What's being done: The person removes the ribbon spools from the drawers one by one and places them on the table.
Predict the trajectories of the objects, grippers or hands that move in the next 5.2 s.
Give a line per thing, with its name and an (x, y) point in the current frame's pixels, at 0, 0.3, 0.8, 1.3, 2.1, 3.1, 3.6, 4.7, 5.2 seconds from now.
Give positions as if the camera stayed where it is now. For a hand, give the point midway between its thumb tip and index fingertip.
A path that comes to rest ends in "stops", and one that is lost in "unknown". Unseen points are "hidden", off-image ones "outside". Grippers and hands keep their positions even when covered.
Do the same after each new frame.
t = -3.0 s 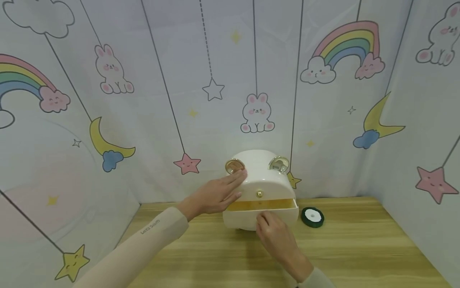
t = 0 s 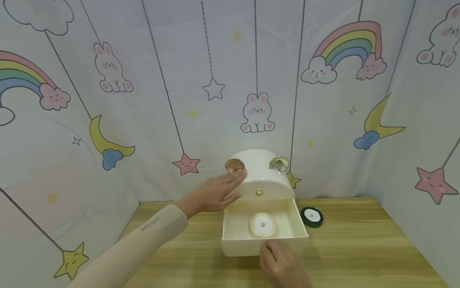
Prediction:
right hand: (259, 247) (257, 250) (258, 253) (256, 253) (258, 250) (264, 228) (258, 223) (251, 228) (255, 234)

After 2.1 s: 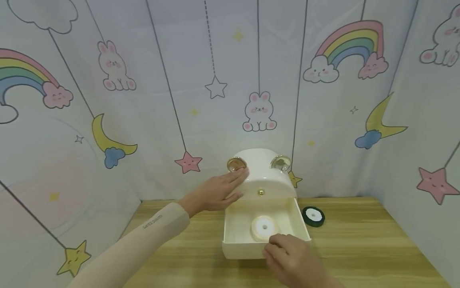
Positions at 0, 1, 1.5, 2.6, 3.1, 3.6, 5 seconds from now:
cream ribbon spool: (264, 227) (264, 227) (264, 227) (264, 227) (262, 226) (261, 226) (273, 220)
right hand: (260, 248) (267, 226) (260, 221) (253, 226) (257, 232) (256, 232) (262, 223)

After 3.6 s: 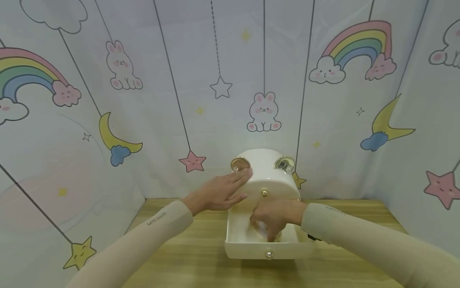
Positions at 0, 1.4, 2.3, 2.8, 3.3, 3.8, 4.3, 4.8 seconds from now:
cream ribbon spool: (263, 226) (275, 220) (293, 208) (307, 211) (319, 218) (323, 220) (325, 232) (327, 241)
right hand: (259, 233) (265, 224) (280, 209) (293, 211) (303, 218) (309, 221) (313, 232) (314, 239)

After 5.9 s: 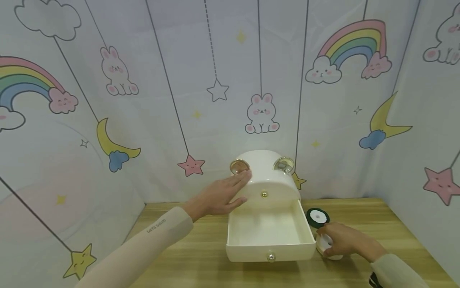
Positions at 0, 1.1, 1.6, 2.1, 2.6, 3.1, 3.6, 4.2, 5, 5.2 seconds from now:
right hand: (315, 243) (308, 221) (298, 222) (284, 241) (271, 251) (266, 257) (264, 258) (264, 258) (266, 244) (265, 242)

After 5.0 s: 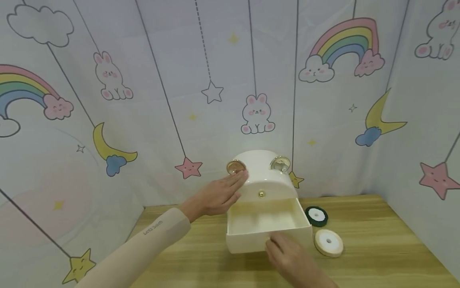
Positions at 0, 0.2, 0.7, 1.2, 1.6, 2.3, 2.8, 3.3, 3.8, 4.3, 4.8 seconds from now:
white middle drawer with gold knob: (267, 230) (267, 227) (265, 222) (263, 218) (261, 215) (257, 212) (255, 212) (261, 213) stops
right hand: (262, 245) (262, 242) (259, 232) (256, 226) (255, 220) (255, 213) (255, 212) (255, 213) (255, 212) (252, 227) (257, 232)

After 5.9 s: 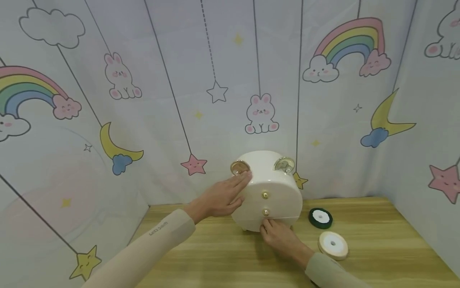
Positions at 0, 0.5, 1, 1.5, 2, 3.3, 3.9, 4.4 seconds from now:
white curved bottom drawer: (261, 226) (261, 225) (261, 226) (263, 227) (266, 234) (270, 245) stops
right hand: (261, 224) (261, 225) (261, 225) (261, 228) (262, 240) (264, 263) (262, 272) (261, 276)

